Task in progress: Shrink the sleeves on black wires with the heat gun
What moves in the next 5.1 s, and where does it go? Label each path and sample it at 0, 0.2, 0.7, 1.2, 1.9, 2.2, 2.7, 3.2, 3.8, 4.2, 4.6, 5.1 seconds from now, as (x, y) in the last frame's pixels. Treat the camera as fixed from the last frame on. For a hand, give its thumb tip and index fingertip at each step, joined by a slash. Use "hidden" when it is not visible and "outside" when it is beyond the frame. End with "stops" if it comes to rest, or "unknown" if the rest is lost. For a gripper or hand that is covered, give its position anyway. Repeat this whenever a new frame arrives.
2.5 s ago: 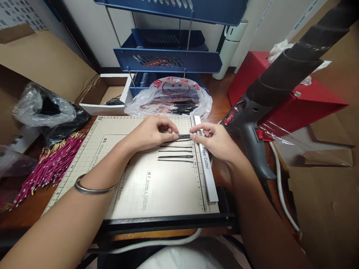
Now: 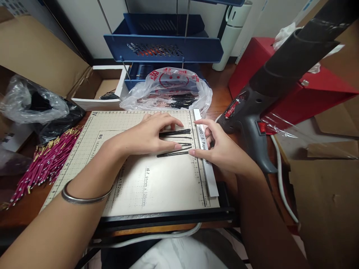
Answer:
bundle of black wires: (176, 143) (177, 142) (179, 145) (179, 160) (179, 160) (178, 160) (177, 157) (177, 157) (168, 152) (131, 111) (106, 83) (111, 93)
left hand: (183, 147)/(181, 130) (181, 153)/(174, 138) (181, 160)/(175, 168) (186, 185)/(179, 167) (181, 181)/(177, 169) (183, 180)/(178, 168) (173, 163)/(172, 164) (174, 164)/(169, 168) (144, 155)/(150, 165) unknown
right hand: (191, 152)/(194, 124) (190, 150)/(196, 122) (192, 141)/(189, 136) (189, 148)/(175, 141) (188, 148)/(171, 145) (188, 148)/(172, 136) (182, 157)/(183, 165) (186, 159)/(183, 168) (189, 142)/(181, 147) (185, 143)/(177, 148) (187, 140)/(180, 146) (190, 140)/(182, 146)

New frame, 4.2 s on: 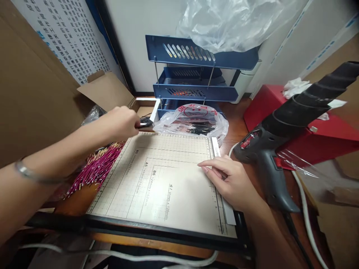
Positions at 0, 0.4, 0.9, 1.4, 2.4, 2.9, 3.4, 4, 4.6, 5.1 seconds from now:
bundle of black wires: (161, 134) (145, 111) (145, 117) (146, 117) hidden hidden hidden hidden hidden hidden
right hand: (206, 167)/(198, 170) (207, 164)/(200, 168) (209, 165)/(202, 169) (209, 165)/(202, 169) (208, 164)/(203, 164) (212, 163)/(207, 164) stops

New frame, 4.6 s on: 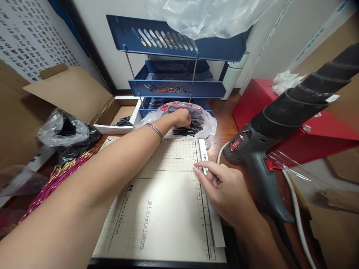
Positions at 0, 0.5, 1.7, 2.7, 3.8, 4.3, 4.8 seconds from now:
bundle of black wires: hidden (189, 128) (183, 168) (178, 178) stops
left hand: (188, 129)/(189, 127) (190, 131)/(191, 128) (173, 165)/(179, 168) (180, 183)/(180, 182) (189, 216)/(185, 184) (195, 227)/(184, 185) (199, 232)/(184, 184)
right hand: (197, 170)/(193, 172) (198, 170)/(194, 172) (203, 174)/(198, 167) (197, 183)/(194, 182) (190, 184)/(188, 181) (192, 185)/(187, 187) (193, 185)/(187, 189)

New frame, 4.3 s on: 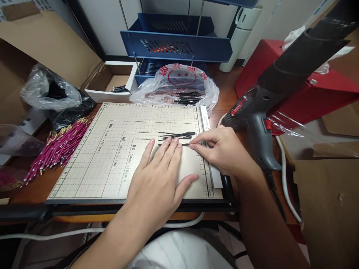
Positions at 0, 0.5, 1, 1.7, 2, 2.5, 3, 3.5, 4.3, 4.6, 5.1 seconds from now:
left hand: (196, 173)/(185, 145) (199, 177)/(185, 144) (199, 181)/(187, 145) (201, 179)/(189, 145) (199, 178)/(189, 146) (199, 177)/(190, 145) (201, 178)/(190, 145) (201, 177)/(191, 145) (202, 179)/(193, 147) stops
right hand: (192, 144)/(188, 147) (194, 145)/(188, 149) (197, 143)/(193, 144) (203, 148)/(202, 154) (206, 147)/(204, 149) (204, 148)/(201, 143) (199, 150)/(202, 117) (200, 148)/(201, 118) (200, 146)/(200, 125) (200, 148)/(199, 126) (201, 148)/(198, 129)

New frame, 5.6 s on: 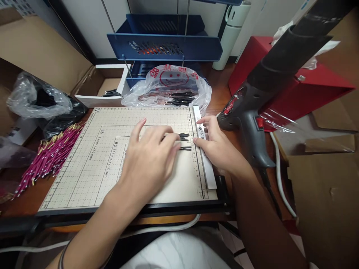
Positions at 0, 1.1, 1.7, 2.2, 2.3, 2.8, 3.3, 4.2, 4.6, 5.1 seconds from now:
left hand: (179, 142)/(178, 139) (179, 139)/(178, 144) (180, 140)/(180, 145) (180, 140)/(180, 146) (180, 140)/(180, 145) (179, 134)/(180, 136) (172, 136)/(173, 136) (176, 135)/(175, 139) (178, 137)/(179, 142) (179, 136)/(179, 144)
right hand: (195, 140)/(197, 124) (193, 141)/(194, 127) (194, 144)/(193, 127) (189, 139)/(191, 127) (189, 140)/(191, 127) (189, 139)/(192, 128) (190, 131)/(193, 128) (192, 138)/(193, 128) (189, 137)/(193, 125) (189, 138)/(193, 124)

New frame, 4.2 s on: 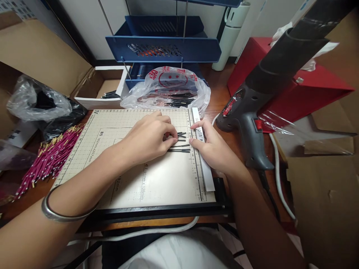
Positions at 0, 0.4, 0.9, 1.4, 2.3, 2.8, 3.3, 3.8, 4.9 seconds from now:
bundle of black wires: (179, 142) (180, 142) (180, 144) (172, 143) (177, 143) (177, 144) (181, 145) stops
left hand: (175, 137)/(174, 142) (176, 139)/(178, 144) (178, 138)/(178, 146) (163, 136)/(164, 140) (169, 137)/(170, 141) (169, 142)/(170, 147) (175, 140)/(176, 145) stops
right hand: (191, 140)/(191, 130) (188, 139)/(191, 127) (188, 140)/(192, 127) (190, 141)/(192, 127) (185, 135)/(196, 125) (184, 137)/(197, 123) (191, 144)/(199, 123) (191, 145)/(198, 123) (192, 147)/(199, 122)

